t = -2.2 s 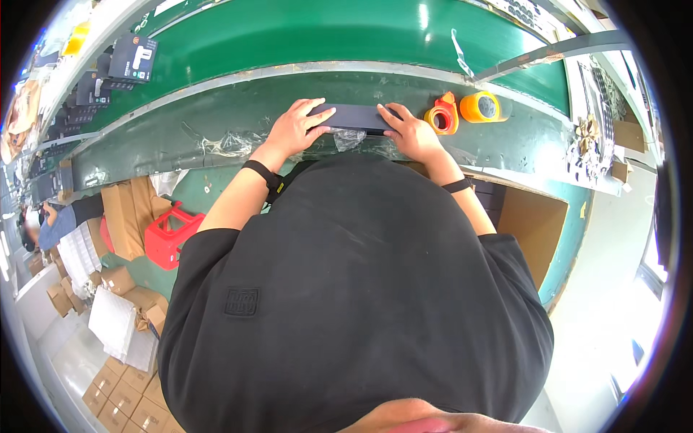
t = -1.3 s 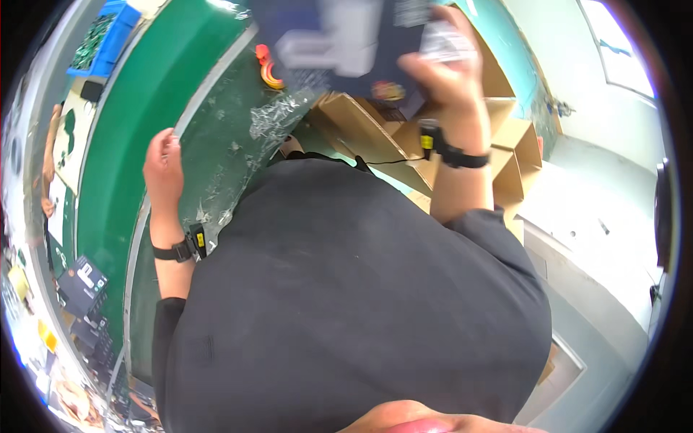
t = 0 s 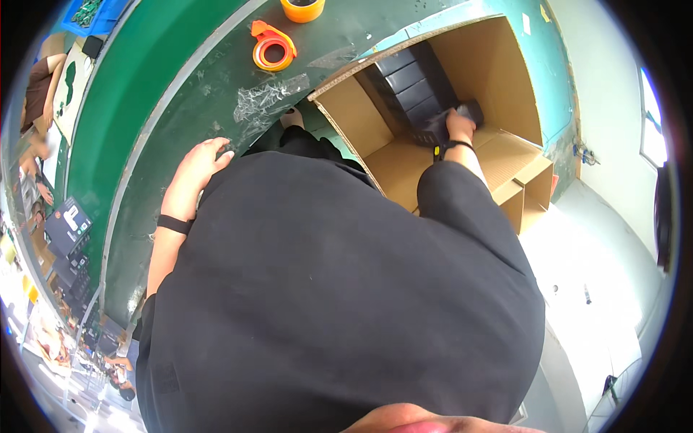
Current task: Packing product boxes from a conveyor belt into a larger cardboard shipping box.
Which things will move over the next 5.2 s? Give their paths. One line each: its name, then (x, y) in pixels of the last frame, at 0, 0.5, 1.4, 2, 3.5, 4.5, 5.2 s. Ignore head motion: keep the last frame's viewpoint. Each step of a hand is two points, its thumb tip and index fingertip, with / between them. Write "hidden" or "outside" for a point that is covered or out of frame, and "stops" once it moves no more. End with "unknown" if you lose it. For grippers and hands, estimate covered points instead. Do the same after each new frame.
dark blue product box: (447, 123) (427, 127) hidden hidden hidden hidden hidden
dark blue product box: (67, 225) (67, 225) (67, 225) (67, 225) (185, 138) (205, 130) (200, 132)
left hand: (234, 150)/(231, 137) (197, 169)/(196, 165) (205, 175)/(205, 172) (170, 200)/(171, 200) (126, 198)/(127, 189) (177, 179)/(166, 158) (178, 172)/(172, 157)
right hand: (456, 114)/(481, 130) (411, 118)/(401, 132) (385, 109)/(386, 111) (441, 42)/(429, 39) (226, 131)/(211, 101) (211, 149)/(182, 131) (211, 144)/(176, 131)

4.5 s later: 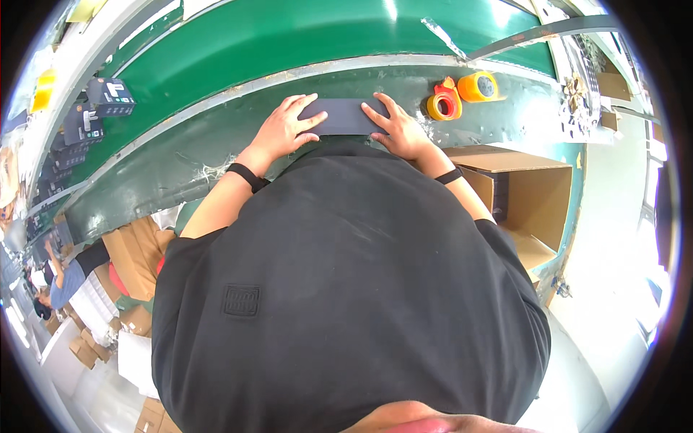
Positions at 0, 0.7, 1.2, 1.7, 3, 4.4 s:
dark blue product box: (343, 116) (344, 114) (487, 105) (518, 206) hidden hidden
dark blue product box: (110, 95) (110, 95) (110, 95) (110, 95) (110, 95) (319, 98)
left hand: (317, 138)/(324, 113) (318, 133)/(332, 117) (304, 88)/(309, 77) (348, 153)/(349, 144) (292, 144)/(294, 145) (365, 123)/(374, 109)
right hand: (374, 137)/(366, 104) (371, 133)/(359, 100) (500, 159)/(528, 144) (521, 202)/(514, 214) (514, 165)/(512, 161) (356, 129)/(365, 92)

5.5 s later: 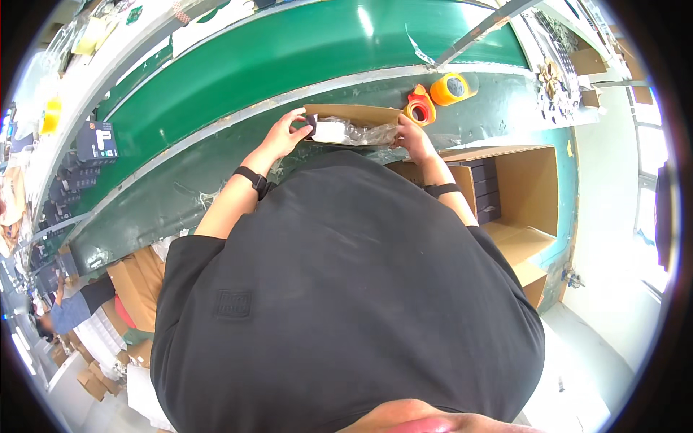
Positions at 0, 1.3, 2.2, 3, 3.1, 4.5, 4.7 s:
dark blue product box: (352, 124) (350, 131) (354, 133) (386, 120) (402, 115) (456, 187) hidden
left hand: (311, 128)/(305, 109) (328, 140)/(339, 123) (326, 145)/(336, 124) (391, 137)/(411, 118) (402, 125)/(419, 104) (284, 187)/(281, 179) (304, 172)/(301, 168)
right hand: (397, 126)/(391, 110) (387, 150)/(375, 123) (390, 151)/(376, 125) (406, 156)/(425, 116) (423, 156)/(447, 119) (440, 197)/(439, 198) (492, 177)/(491, 182)

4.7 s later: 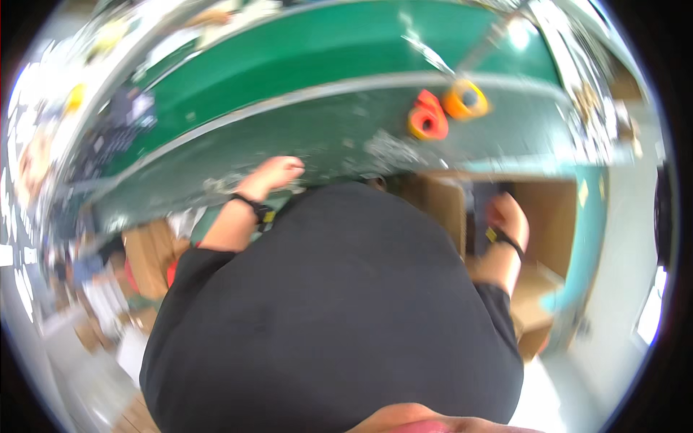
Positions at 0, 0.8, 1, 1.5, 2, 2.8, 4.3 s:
dark blue product box: (132, 108) (132, 108) (132, 108) (130, 108) (233, 123) (339, 137) (509, 180)
left hand: (301, 170)/(300, 166) (189, 132)/(187, 129) (154, 125)/(152, 124) (145, 111)/(146, 108) (270, 135)/(277, 132) (302, 136)/(306, 109) (264, 98)/(268, 93)
right hand: (499, 208)/(498, 214) (343, 163)/(347, 164) (343, 171)/(349, 171) (345, 187)/(352, 188) (294, 160)/(308, 118) (377, 145)/(373, 119) (524, 222)/(543, 199)

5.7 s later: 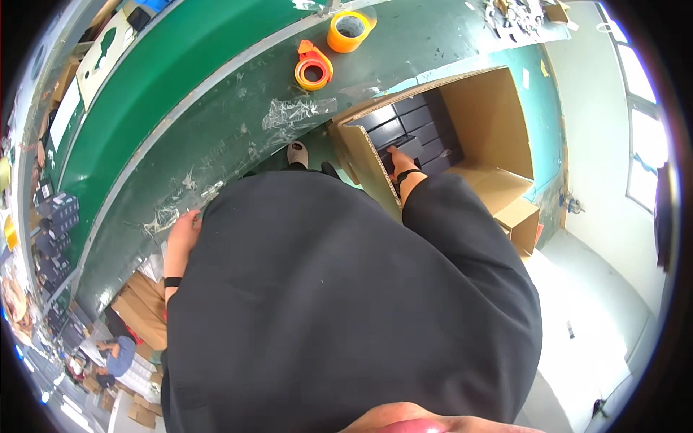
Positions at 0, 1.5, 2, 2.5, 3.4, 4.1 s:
dark blue product box: (58, 207) (58, 207) (58, 207) (62, 195) (229, 130) (227, 130)
left hand: (201, 223)/(201, 212) (189, 214)/(193, 211) (84, 189)/(88, 191) (70, 174)/(69, 173) (153, 156)/(158, 149) (210, 141)/(190, 123)
right hand: (387, 145)/(391, 155) (166, 137)/(168, 135) (265, 166)/(274, 150) (279, 190)/(283, 186) (280, 126)/(277, 90) (272, 107)/(264, 79)

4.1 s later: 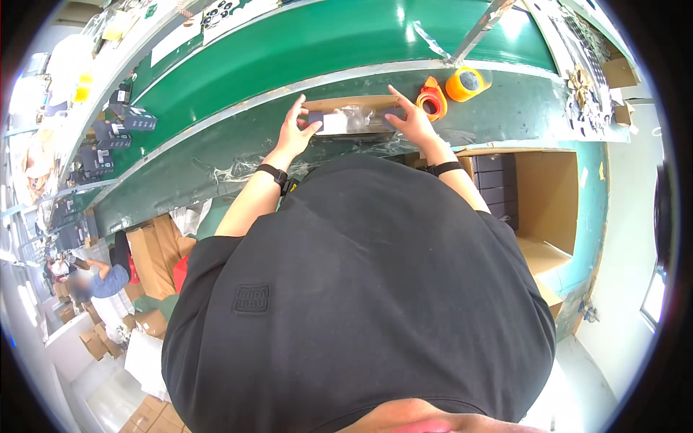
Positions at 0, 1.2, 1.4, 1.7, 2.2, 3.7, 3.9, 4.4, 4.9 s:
dark blue product box: (352, 117) (350, 120) (349, 121) (351, 122) (497, 132) (447, 217) (456, 219) hidden hidden
dark blue product box: (134, 117) (134, 117) (134, 117) (134, 117) (134, 117) (134, 117) (134, 117) (134, 117) (145, 101)
left hand: (321, 123)/(309, 100) (330, 135)/(333, 116) (330, 136)/(333, 116) (330, 134)/(334, 115) (311, 56)/(321, 47) (237, 195)/(233, 196) (260, 178)/(257, 181) (270, 167)/(275, 166) (155, 107)/(153, 103)
right hand: (389, 117)/(390, 92) (388, 128)/(385, 102) (386, 130)/(385, 103) (384, 138)/(384, 101) (512, 154)/(539, 135) (448, 231)/(448, 228) (473, 212)/(470, 215) (491, 103)/(482, 105) (367, 167)/(367, 165)

